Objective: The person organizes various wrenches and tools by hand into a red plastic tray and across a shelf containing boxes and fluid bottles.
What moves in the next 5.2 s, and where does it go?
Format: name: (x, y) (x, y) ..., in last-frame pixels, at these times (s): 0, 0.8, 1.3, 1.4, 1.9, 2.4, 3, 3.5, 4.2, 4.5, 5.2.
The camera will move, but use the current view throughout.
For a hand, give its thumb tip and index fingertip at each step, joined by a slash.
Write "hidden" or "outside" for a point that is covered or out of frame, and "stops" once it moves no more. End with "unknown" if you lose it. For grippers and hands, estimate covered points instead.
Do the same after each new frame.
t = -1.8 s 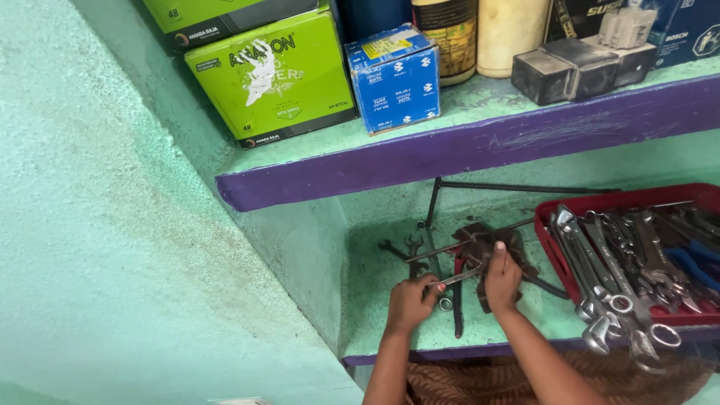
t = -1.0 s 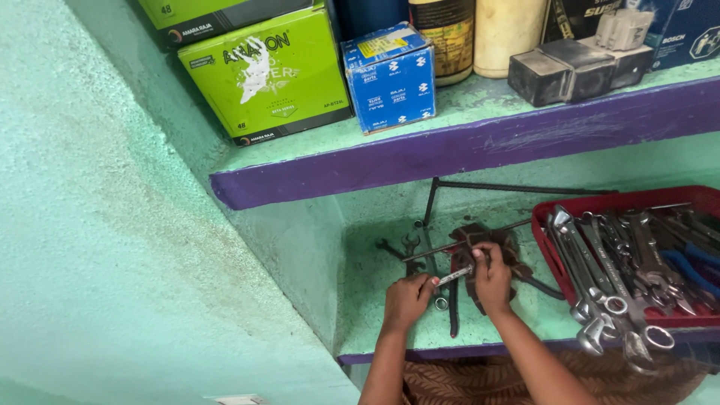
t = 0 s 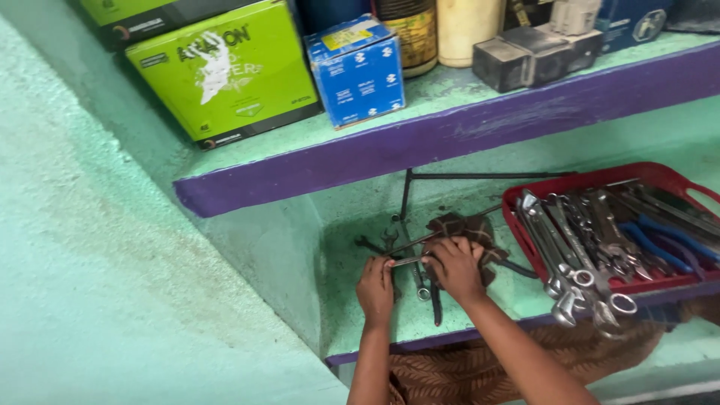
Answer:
small silver wrench: (407, 261) (447, 213) (607, 193) (619, 206) (621, 228) hidden hidden hidden hidden hidden hidden
dark slim open-ended wrench: (375, 249) (375, 249) (375, 249) (375, 249) (375, 249) (375, 249) (375, 249) (375, 249) (361, 256) (367, 253) (413, 268)
brown checked rag: (462, 242) (455, 254) (455, 254) (455, 254) (455, 254) (455, 254) (455, 254) (455, 254) (455, 254) (451, 248) (433, 244)
left hand: (387, 261)/(390, 261) (393, 266)/(373, 252) (393, 264)/(374, 252) (392, 265)/(375, 254) (391, 265)/(375, 251) (380, 261)/(372, 253) (374, 267)/(366, 255) (368, 266)/(363, 258) (370, 259)/(378, 268) (372, 257)/(381, 267) (414, 271)/(409, 280)
right hand: (424, 258)/(428, 249) (454, 231)/(452, 233) (617, 209)/(619, 213) (631, 216)/(634, 221) (624, 227)/(639, 229) (607, 217)/(627, 215) (406, 268)/(406, 264) (390, 269)/(401, 256) (389, 272)/(390, 272) (432, 266)/(439, 247) (430, 233)/(428, 231)

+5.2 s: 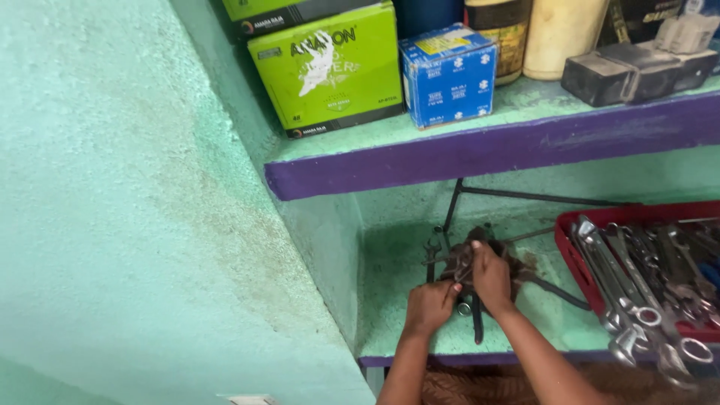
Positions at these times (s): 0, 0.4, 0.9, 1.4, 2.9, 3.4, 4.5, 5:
dark slim open-ended wrench: (459, 281) (456, 272) (457, 275) (460, 277) (464, 275) (477, 283) (467, 272) (468, 269)
brown checked rag: (483, 260) (490, 270) (490, 266) (489, 269) (499, 268) (492, 266) (489, 267) (496, 268)
left hand: (459, 285)/(452, 293) (450, 279)/(447, 287) (454, 281)/(450, 291) (458, 281)/(453, 290) (452, 279)/(450, 281) (463, 286)/(458, 289) (452, 277)/(447, 279) (454, 275)/(446, 274)
right hand: (478, 248)/(474, 246) (501, 248)/(484, 246) (474, 264)/(471, 256) (486, 260)/(479, 255) (526, 258)/(511, 252) (513, 255)/(500, 251) (521, 255)/(510, 247) (497, 254)/(491, 252)

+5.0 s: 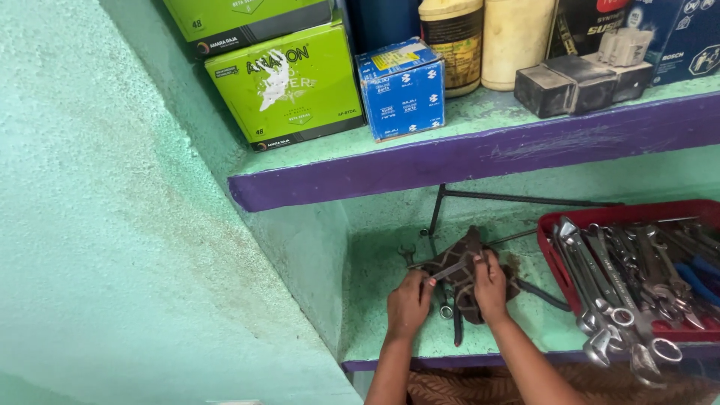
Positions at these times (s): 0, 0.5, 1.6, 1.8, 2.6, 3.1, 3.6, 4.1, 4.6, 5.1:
dark slim open-ended wrench: (447, 272) (428, 262) (427, 275) (418, 274) (434, 273) (448, 273) (443, 272) (451, 273) (436, 266) (433, 264)
brown checked rag: (475, 270) (473, 270) (483, 267) (484, 267) (480, 265) (477, 264) (479, 266) (479, 266) (488, 261) (486, 269)
left hand: (432, 278)/(425, 277) (418, 275)/(417, 276) (414, 275)/(414, 275) (395, 270)/(408, 278) (422, 277)/(422, 279) (426, 277)/(433, 285) (424, 280)/(423, 274) (433, 280)/(430, 281) (418, 273)/(418, 275) (409, 273)/(411, 275)
right hand: (477, 257)/(472, 254) (502, 259)/(485, 252) (443, 285)/(440, 275) (444, 282)/(441, 270) (478, 261)/(482, 252) (486, 260)/(483, 250) (474, 262)/(477, 252) (484, 259)/(485, 251) (506, 260)/(516, 251) (450, 269)/(458, 250)

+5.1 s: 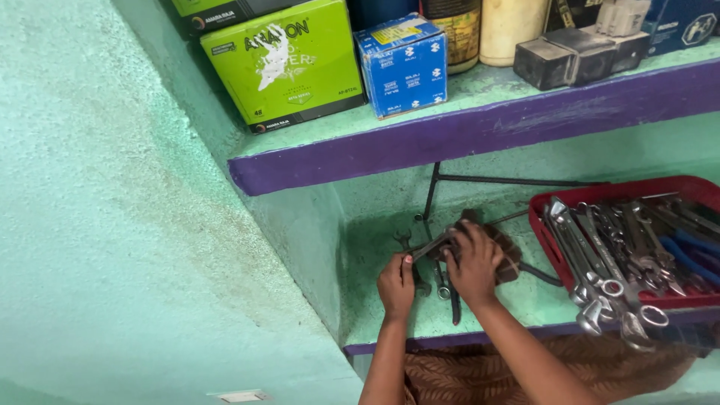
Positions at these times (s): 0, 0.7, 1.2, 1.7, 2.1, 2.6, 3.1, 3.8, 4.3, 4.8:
dark slim open-ended wrench: (430, 246) (489, 217) (663, 219) hidden hidden hidden hidden hidden hidden hidden
larger steel open-ended wrench: (413, 268) (413, 268) (413, 268) (413, 268) (413, 268) (413, 268) (392, 256) (394, 253) (376, 234) (440, 260)
brown checked rag: (484, 247) (465, 246) (465, 246) (465, 246) (465, 246) (463, 243) (470, 245) stops
left hand: (407, 256)/(408, 258) (411, 254)/(406, 248) (411, 260)/(406, 252) (411, 262)/(402, 254) (414, 265)/(395, 257) (408, 268)/(390, 268) (413, 268)/(391, 265) (396, 266)/(394, 268) (384, 256)/(380, 250) (425, 270)/(430, 265)
right hand: (448, 250)/(454, 231) (485, 238)/(490, 229) (670, 212)/(684, 210) (645, 238)/(670, 228) (623, 227)/(643, 215) (433, 269)/(433, 243) (434, 267)/(434, 254) (434, 266)/(434, 251) (457, 246)/(458, 241) (470, 242)/(475, 241)

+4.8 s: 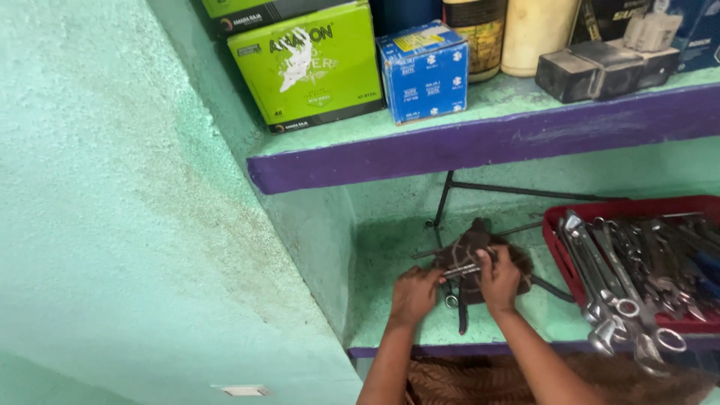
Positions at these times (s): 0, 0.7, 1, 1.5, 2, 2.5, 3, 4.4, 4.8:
larger steel open-ended wrench: (459, 271) (456, 266) (461, 267) (457, 258) (465, 264) (456, 269) (462, 272) (431, 268) (439, 266)
left hand: (436, 278)/(442, 273) (444, 275)/(438, 273) (450, 279)/(441, 276) (441, 277)/(438, 268) (446, 282)/(441, 274) (439, 278)/(443, 284) (451, 283)/(447, 279) (419, 265)/(416, 269) (422, 267)/(418, 271)
right hand: (483, 252)/(488, 251) (490, 248)/(487, 239) (490, 248)/(496, 245) (520, 247)/(519, 232) (521, 246)/(518, 234) (486, 257)/(484, 244) (498, 247)/(496, 244) (447, 276)/(443, 259) (457, 268)/(450, 255)

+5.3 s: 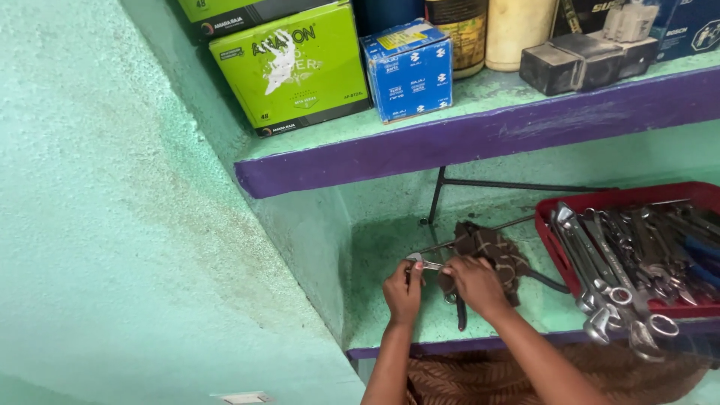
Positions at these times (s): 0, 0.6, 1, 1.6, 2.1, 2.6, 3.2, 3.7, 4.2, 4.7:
larger steel open-ended wrench: (438, 267) (437, 279) (419, 276) (437, 268) (451, 271) (475, 274) (468, 273) (464, 271) (466, 269) (458, 264)
brown checked rag: (488, 260) (492, 258) (484, 261) (486, 264) (487, 265) (490, 265) (484, 265) (480, 264) (479, 265) (470, 264)
left hand: (419, 263)/(419, 269) (420, 264)/(407, 262) (394, 264)/(398, 273) (418, 263)/(409, 267) (442, 280)/(432, 270) (452, 290)/(435, 288) (454, 291)/(435, 290) (447, 282)/(431, 279) (441, 279)/(431, 279) (438, 279)/(434, 275)
right hand: (450, 270)/(451, 269) (462, 276)/(459, 278) (461, 267)/(480, 256) (481, 260)/(491, 256) (523, 252)/(509, 260) (534, 258)/(517, 249) (508, 257)/(501, 249) (523, 249)/(516, 249) (532, 251)/(520, 247) (490, 244)/(503, 238)

